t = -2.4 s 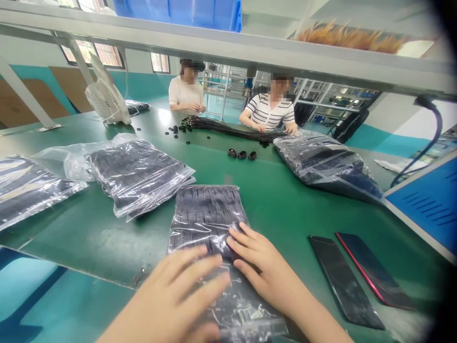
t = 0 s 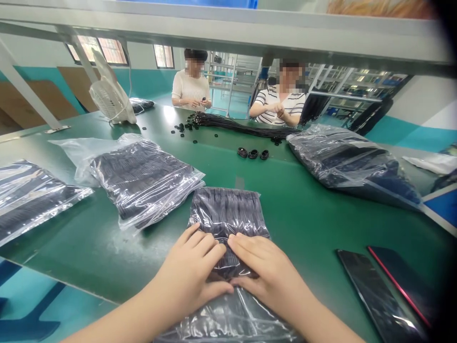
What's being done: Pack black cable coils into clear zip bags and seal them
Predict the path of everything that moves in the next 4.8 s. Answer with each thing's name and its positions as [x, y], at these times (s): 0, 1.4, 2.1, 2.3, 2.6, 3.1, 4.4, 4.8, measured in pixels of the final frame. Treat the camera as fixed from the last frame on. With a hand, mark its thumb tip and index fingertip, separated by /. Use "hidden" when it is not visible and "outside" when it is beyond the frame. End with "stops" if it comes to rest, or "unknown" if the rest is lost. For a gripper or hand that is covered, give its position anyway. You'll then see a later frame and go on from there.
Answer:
clear zip bag of black cable coils: [227, 255] hidden [267, 240] [273, 257] [275, 282] [264, 194] [250, 308] [234, 308]

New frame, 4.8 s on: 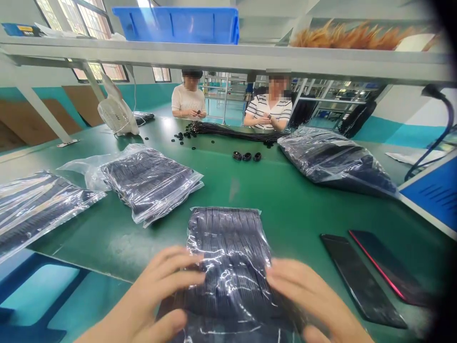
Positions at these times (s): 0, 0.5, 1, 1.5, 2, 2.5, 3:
clear zip bag of black cable coils: [228, 272] [224, 249] [220, 246] [219, 238] [219, 219] [217, 213] [218, 239]
left hand: [188, 322]/[203, 277] [224, 277]/[214, 221] [207, 273]/[188, 223] [207, 226]/[211, 214] [207, 228]/[210, 221] [209, 230]/[211, 220] [210, 253]/[219, 218]
right hand: [290, 340]/[268, 281] [226, 269]/[224, 222] [222, 274]/[218, 221] [223, 231]/[216, 214] [214, 234]/[224, 222] [212, 220]/[219, 218] [230, 259]/[224, 223]

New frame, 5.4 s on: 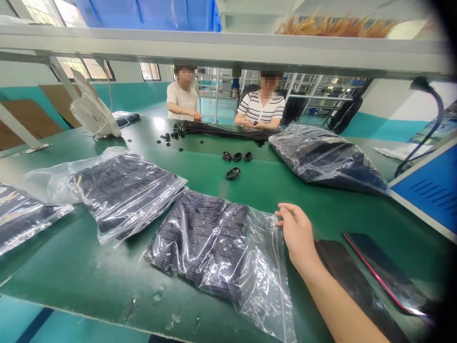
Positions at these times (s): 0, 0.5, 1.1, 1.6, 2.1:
clear zip bag of black cable coils: [218, 252] [215, 242] [212, 246] [204, 242] [202, 241]
black cable coil: [233, 173] [233, 173] [242, 178] [279, 223] [254, 262]
right hand: [281, 208]/[278, 207] [274, 207]/[270, 207] [242, 187]/[247, 186] [312, 236]/[314, 241] [290, 274]/[287, 264]

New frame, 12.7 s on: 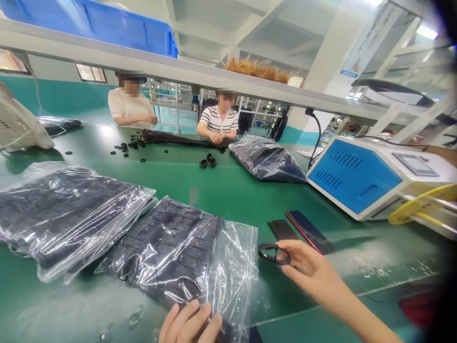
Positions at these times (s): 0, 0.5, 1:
black cable coil: [273, 253] [233, 295] [230, 298]
right hand: [282, 263]/[278, 247] [242, 302]/[232, 290] [235, 308]/[223, 281]

